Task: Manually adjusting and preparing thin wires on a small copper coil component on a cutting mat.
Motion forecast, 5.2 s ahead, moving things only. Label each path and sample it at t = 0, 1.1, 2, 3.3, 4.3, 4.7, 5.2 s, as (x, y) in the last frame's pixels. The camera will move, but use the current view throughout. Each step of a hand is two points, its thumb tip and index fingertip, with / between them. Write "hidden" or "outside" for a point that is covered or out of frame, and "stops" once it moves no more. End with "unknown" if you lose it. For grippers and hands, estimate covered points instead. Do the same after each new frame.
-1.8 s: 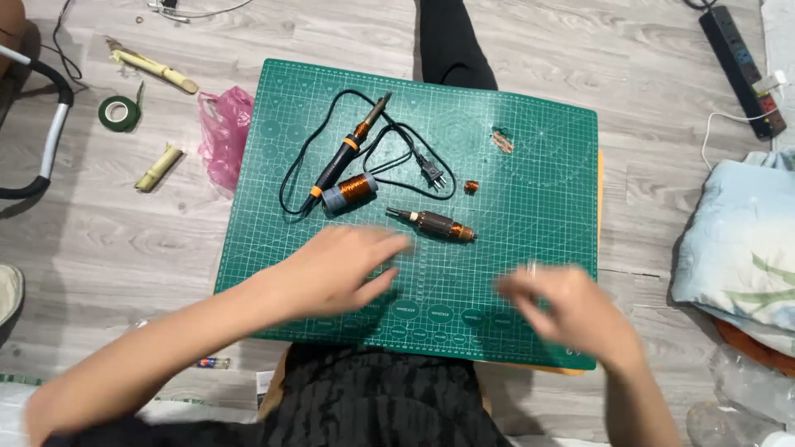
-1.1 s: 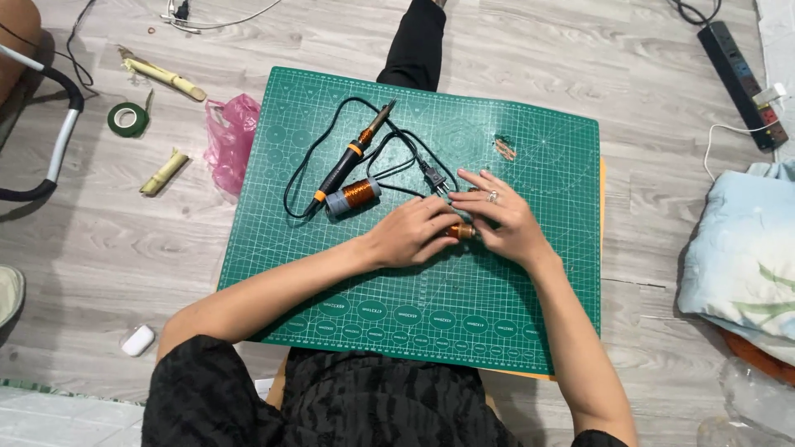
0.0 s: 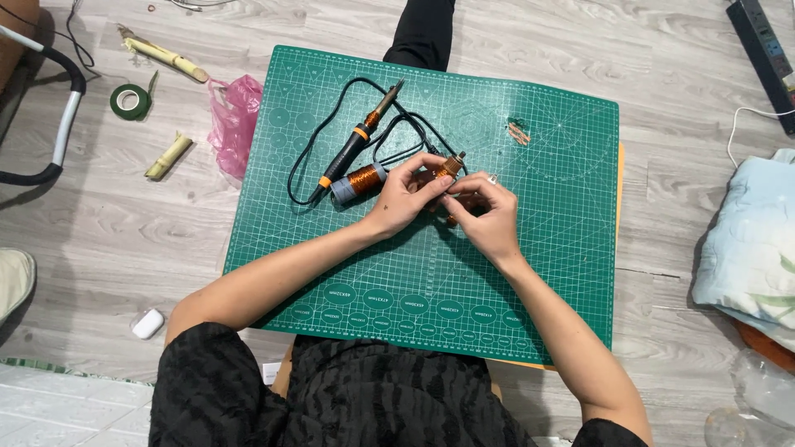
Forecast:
copper-wound motor armature: (441, 174) (441, 179) (446, 195) (440, 183) (456, 196) (454, 204) (449, 204)
small copper wire bobbin: (452, 221) hidden (497, 142) (462, 211) stops
left hand: (446, 177)/(450, 163) (454, 188)/(451, 171) (464, 204)/(461, 182) (457, 186)/(451, 164) (458, 203)/(466, 181) (449, 185)/(458, 180) (443, 181)/(466, 160)
right hand: (444, 196)/(448, 191) (503, 181)/(485, 185) (458, 206)/(478, 147) (473, 200)/(450, 194) (478, 204)/(472, 181) (469, 207)/(459, 181) (463, 210)/(454, 185)

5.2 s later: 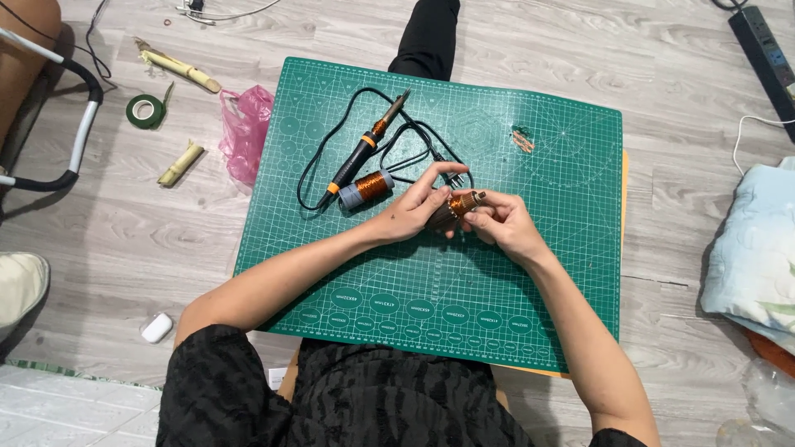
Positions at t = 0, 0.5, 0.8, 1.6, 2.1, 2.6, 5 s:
copper-wound motor armature: (453, 209) (457, 196) (453, 192) (454, 194) (465, 196) (457, 193) (457, 195)
left hand: (448, 186)/(470, 166) (466, 212)/(470, 173) (459, 203)/(467, 173) (461, 203)/(470, 174) (456, 201)/(470, 179) (465, 207)/(464, 180) unknown
right hand: (467, 215)/(458, 190) (478, 196)/(475, 177) (480, 197)/(470, 173) (480, 200)/(472, 168) (477, 204)/(474, 182) (480, 200)/(469, 174) (474, 195)/(469, 174)

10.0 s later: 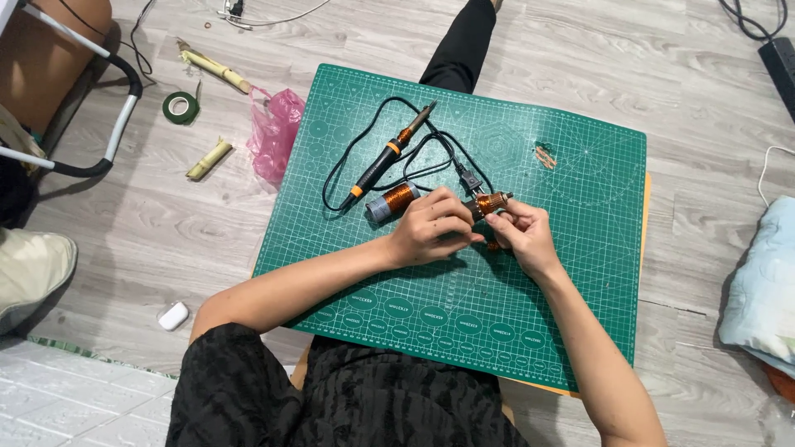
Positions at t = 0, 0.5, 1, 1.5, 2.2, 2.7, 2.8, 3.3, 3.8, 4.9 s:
left hand: (481, 230)/(468, 232) (490, 244)/(484, 175) (468, 244)/(488, 184) (474, 229)/(482, 178) (470, 222)/(484, 180) (474, 223)/(492, 195) (473, 222)/(491, 198) (475, 223)/(491, 200) (482, 222)/(493, 191) (481, 231)/(489, 203)
right hand: (492, 216)/(490, 193) (493, 218)/(492, 195) (492, 217)/(490, 201) (489, 217)/(488, 207) (490, 220)/(489, 205) (493, 219)/(490, 206) (494, 220)/(491, 205) (494, 219)/(492, 204) (502, 214)/(496, 198) (506, 220)/(508, 221)

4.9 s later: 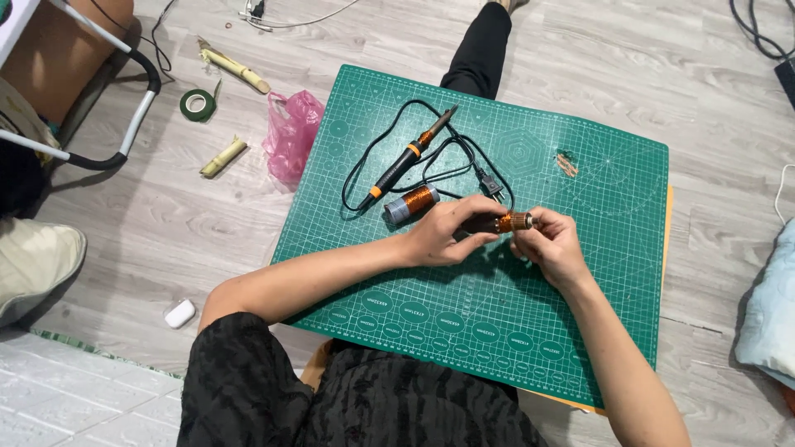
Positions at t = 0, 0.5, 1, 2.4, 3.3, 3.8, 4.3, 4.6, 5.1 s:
copper-wound motor armature: (494, 223) (502, 233) (502, 237) (492, 203) (486, 199) (485, 199) (484, 208) (483, 202) (487, 217)
left hand: (495, 236)/(505, 208) (496, 243)/(515, 196) (496, 241)/(516, 215) (492, 214)/(499, 190) (494, 213)/(497, 185) (496, 215)/(498, 185) (496, 219)/(500, 189) (491, 213)/(502, 184) (487, 227)/(507, 208)
right hand: (518, 226)/(520, 227) (523, 230)/(521, 222) (522, 218)/(526, 221) (514, 229)/(515, 219) (505, 223)/(509, 219) (505, 222)/(501, 218) (506, 228)/(508, 222) (502, 222)/(503, 221) (502, 237)/(506, 231)

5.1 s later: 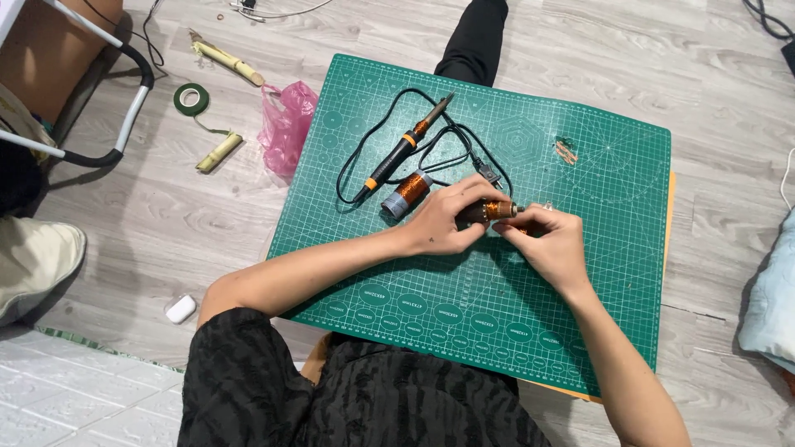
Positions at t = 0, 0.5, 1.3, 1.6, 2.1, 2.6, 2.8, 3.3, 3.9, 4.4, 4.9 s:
copper-wound motor armature: (484, 211) (478, 198) (463, 176) (466, 178) (466, 179) (469, 182) (471, 184) (479, 200) stops
left hand: (485, 222)/(504, 201) (498, 207)/(501, 187) (476, 179)/(478, 159) (479, 183)/(481, 164) (479, 183)/(481, 163) (482, 186)/(484, 166) (484, 189)/(486, 169) (496, 205)/(502, 180) (497, 210)/(501, 183) (493, 211)/(502, 184) (494, 208)/(493, 179)
right hand: (501, 231)/(505, 225) (516, 211)/(526, 197) (496, 221)/(499, 220) (518, 212)/(524, 201) (582, 182)/(578, 172) (556, 224)/(530, 225) (539, 224)/(518, 226) (490, 224)/(494, 215) (515, 218)/(499, 213) (510, 228)/(496, 222) (519, 220)/(497, 213)

